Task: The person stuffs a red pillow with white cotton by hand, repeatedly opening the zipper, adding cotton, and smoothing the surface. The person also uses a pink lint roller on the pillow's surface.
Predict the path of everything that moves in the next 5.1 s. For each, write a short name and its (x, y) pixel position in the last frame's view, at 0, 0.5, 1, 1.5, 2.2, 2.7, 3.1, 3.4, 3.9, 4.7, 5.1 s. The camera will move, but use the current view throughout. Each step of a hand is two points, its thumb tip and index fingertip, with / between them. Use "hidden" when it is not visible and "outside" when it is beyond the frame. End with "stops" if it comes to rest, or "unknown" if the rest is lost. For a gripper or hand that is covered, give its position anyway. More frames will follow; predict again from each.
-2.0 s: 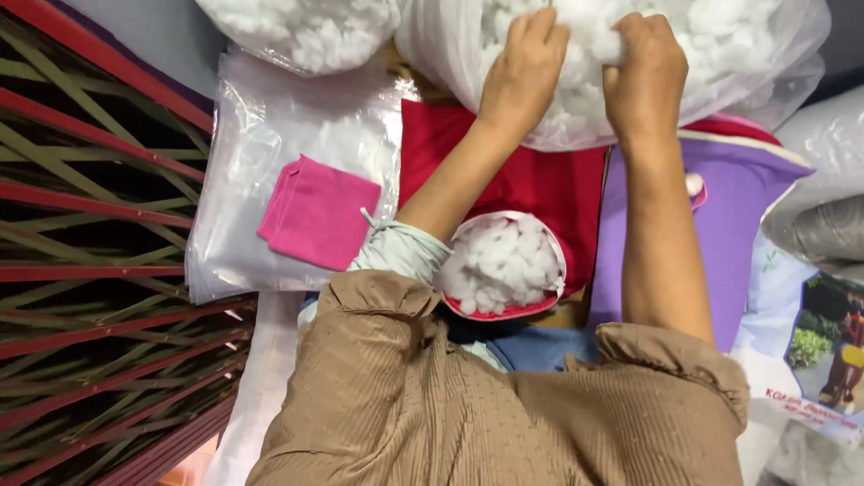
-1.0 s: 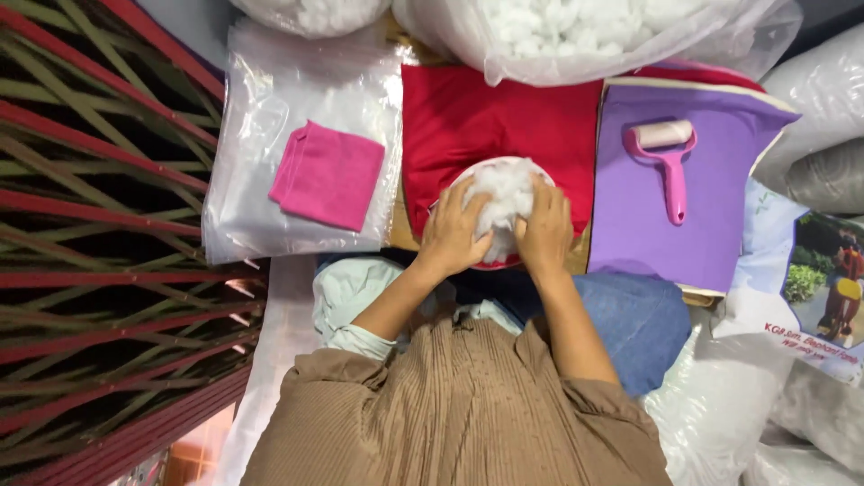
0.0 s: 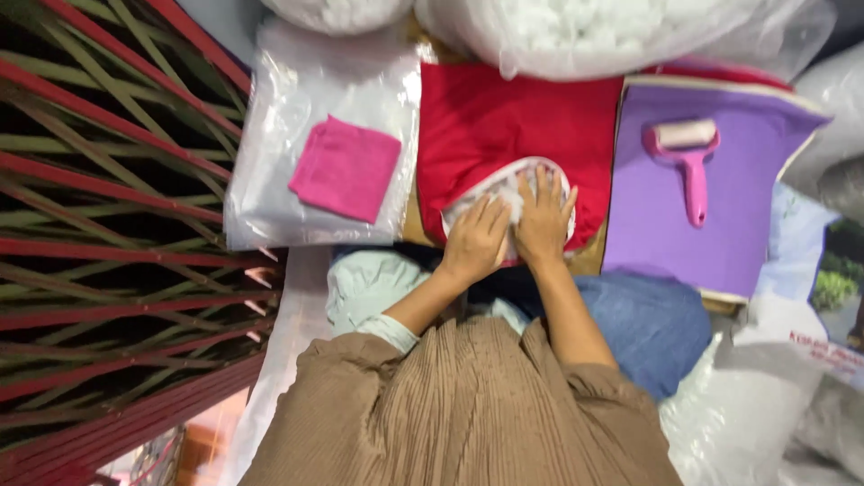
red zippered pillow cover: (517, 151) (517, 147) (512, 156) (515, 149) (527, 145) (591, 84) (596, 95) (536, 132) (520, 139) (514, 144) (509, 146)
left hand: (508, 228)/(509, 205) (503, 192)/(513, 161) (510, 199)/(510, 166) (448, 205)/(445, 190) (435, 133)/(435, 140) (415, 2)/(396, 40) unknown
right hand: (515, 203)/(520, 173) (510, 188)/(517, 160) (518, 192)/(529, 165) (572, 218)/(581, 198) (643, 183)/(645, 177) (785, 42)/(789, 44) (808, 91)/(802, 54) (679, 141)/(673, 128) (628, 168)/(640, 159) (588, 183)/(596, 159) (578, 172)/(584, 170)

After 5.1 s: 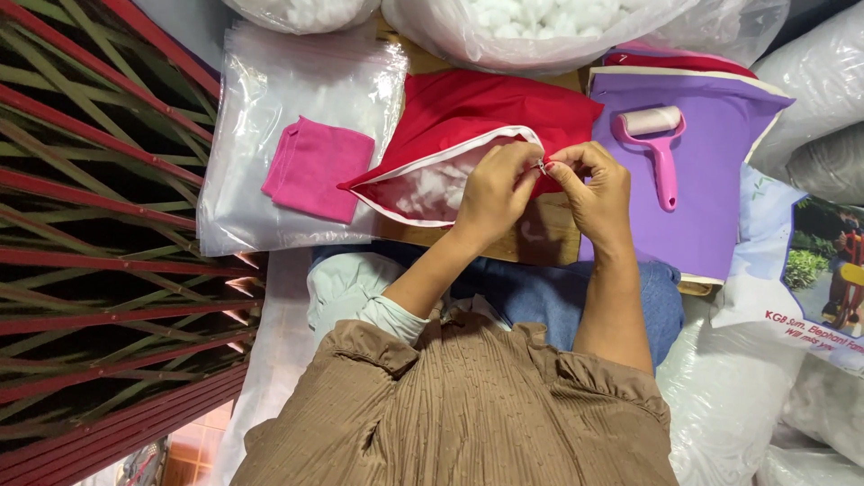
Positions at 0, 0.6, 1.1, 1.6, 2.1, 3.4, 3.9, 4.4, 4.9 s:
red zippered pillow cover: (479, 142) (478, 140) (476, 138) (475, 135) (470, 134) (516, 150) (526, 136) (526, 128) (532, 136)
left hand: (539, 172)/(542, 157) (545, 165)/(549, 164) (529, 160)/(529, 157) (505, 143)/(505, 144) (529, 156)/(525, 155) (496, 236)/(507, 180) (483, 145)/(497, 126) (513, 191)/(521, 145) (514, 174)/(518, 162)
right hand: (546, 163)/(552, 160) (558, 164)/(553, 165) (541, 172)/(555, 154) (545, 164)/(552, 149) (565, 154)/(568, 153) (670, 147)/(668, 154) (538, 183)/(545, 148) (557, 154)/(563, 148) (526, 169)/(533, 165)

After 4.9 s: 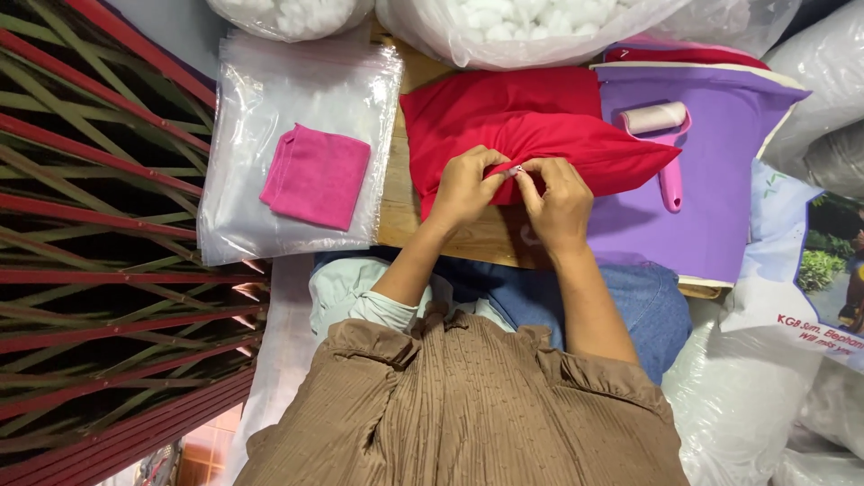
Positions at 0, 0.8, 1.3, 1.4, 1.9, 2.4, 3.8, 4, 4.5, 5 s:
red zippered pillow cover: (524, 139) (510, 141) (500, 144) (508, 141) (521, 117) (477, 133) (474, 142) (484, 142) (500, 165) (501, 143)
left hand: (507, 177)/(511, 166) (482, 165)/(479, 162) (384, 182)/(390, 170) (362, 169)/(365, 157) (342, 78)/(375, 28) (345, 147)/(364, 139) (503, 202)/(508, 192) (454, 192)/(461, 180) (441, 230)/(432, 202) (489, 172)/(493, 162)
right hand: (519, 173)/(525, 169) (631, 162)/(647, 150) (634, 153)/(624, 135) (661, 143)/(646, 121) (727, 66)/(713, 61) (602, 159)/(608, 151) (594, 166)/(598, 164) (634, 156)/(636, 155) (616, 158)/(620, 156) (607, 146)/(615, 139)

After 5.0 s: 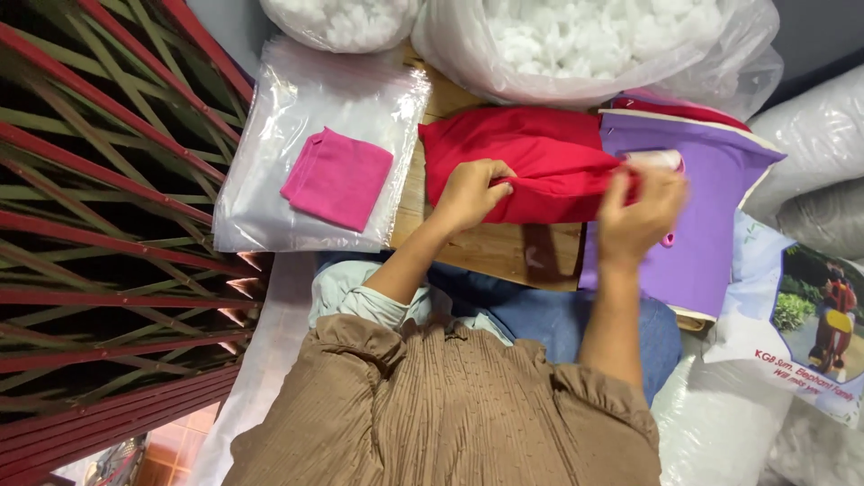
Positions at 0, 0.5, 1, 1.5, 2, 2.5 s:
red zippered pillow cover: (527, 162) (545, 164) (545, 161) (551, 162) (533, 165) (535, 173)
left hand: (510, 189)/(514, 180) (523, 200)/(531, 185) (519, 214)/(527, 183) (516, 204)/(525, 180) (470, 181)/(476, 165) (435, 178)/(447, 171)
right hand: (623, 173)/(631, 167) (522, 205)/(536, 192) (529, 206)/(528, 204) (548, 197)/(549, 200) (657, 185)/(659, 192) (676, 186)/(674, 187)

